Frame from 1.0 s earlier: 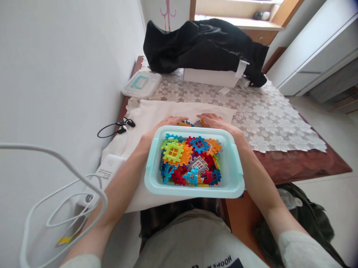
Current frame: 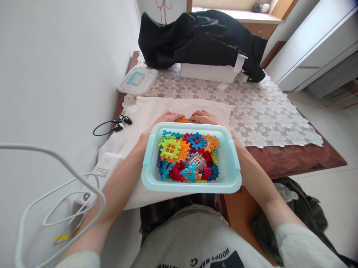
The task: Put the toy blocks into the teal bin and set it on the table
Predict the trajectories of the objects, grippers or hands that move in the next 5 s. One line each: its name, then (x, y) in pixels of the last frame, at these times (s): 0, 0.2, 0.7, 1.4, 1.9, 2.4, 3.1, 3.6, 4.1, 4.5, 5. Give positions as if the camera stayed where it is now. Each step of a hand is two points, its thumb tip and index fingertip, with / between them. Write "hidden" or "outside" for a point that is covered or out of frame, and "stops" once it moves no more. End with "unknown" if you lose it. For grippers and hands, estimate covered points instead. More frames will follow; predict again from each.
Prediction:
handful of orange and grey toy blocks: (193, 121) (194, 121) (192, 120) (189, 120) (190, 120) (192, 120) (193, 120) (200, 120) stops
right hand: (194, 129)/(187, 123) (193, 124)/(187, 119) (196, 131)/(189, 126) (190, 129)/(184, 116) (189, 129)/(182, 119) (189, 127)/(185, 121) (190, 130)/(182, 123) (193, 123)/(193, 120) (192, 122)/(192, 121) (199, 124)/(200, 120) (198, 126)/(197, 125)

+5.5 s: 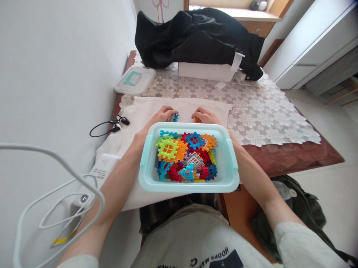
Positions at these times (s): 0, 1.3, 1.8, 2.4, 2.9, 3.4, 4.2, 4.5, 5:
teal plastic bin: (189, 157) (189, 157) (189, 157) (189, 157) (189, 157) (189, 157) (188, 159) (177, 153) (158, 103)
handful of orange and grey toy blocks: (197, 119) (194, 120) (195, 120) (198, 118) (214, 108) (213, 140) hidden hidden hidden
handful of mostly blue toy blocks: (174, 118) (178, 121) hidden hidden hidden (148, 112) hidden hidden hidden
right hand: (193, 125)/(191, 121) (191, 124)/(187, 123) (191, 124)/(188, 123) (190, 121)/(190, 118) (214, 99)/(207, 99) (200, 156)/(192, 145) (219, 100)/(212, 110) (208, 106)/(203, 115) (202, 118)/(198, 116)

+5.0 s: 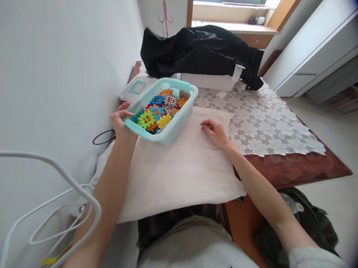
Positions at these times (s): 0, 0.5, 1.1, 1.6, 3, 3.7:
teal plastic bin: (162, 112) (186, 148) (187, 151) (188, 150) (191, 142) (191, 140)
left hand: (132, 109)/(128, 106) (155, 126)/(156, 120) (154, 131)/(154, 122) (157, 128)/(153, 125) (162, 120)/(164, 114) (131, 122)/(165, 120)
right hand: (204, 127)/(201, 124) (210, 123)/(210, 107) (214, 128)/(208, 122) (214, 125)/(208, 121) (218, 124)/(209, 120) (216, 126)/(210, 118)

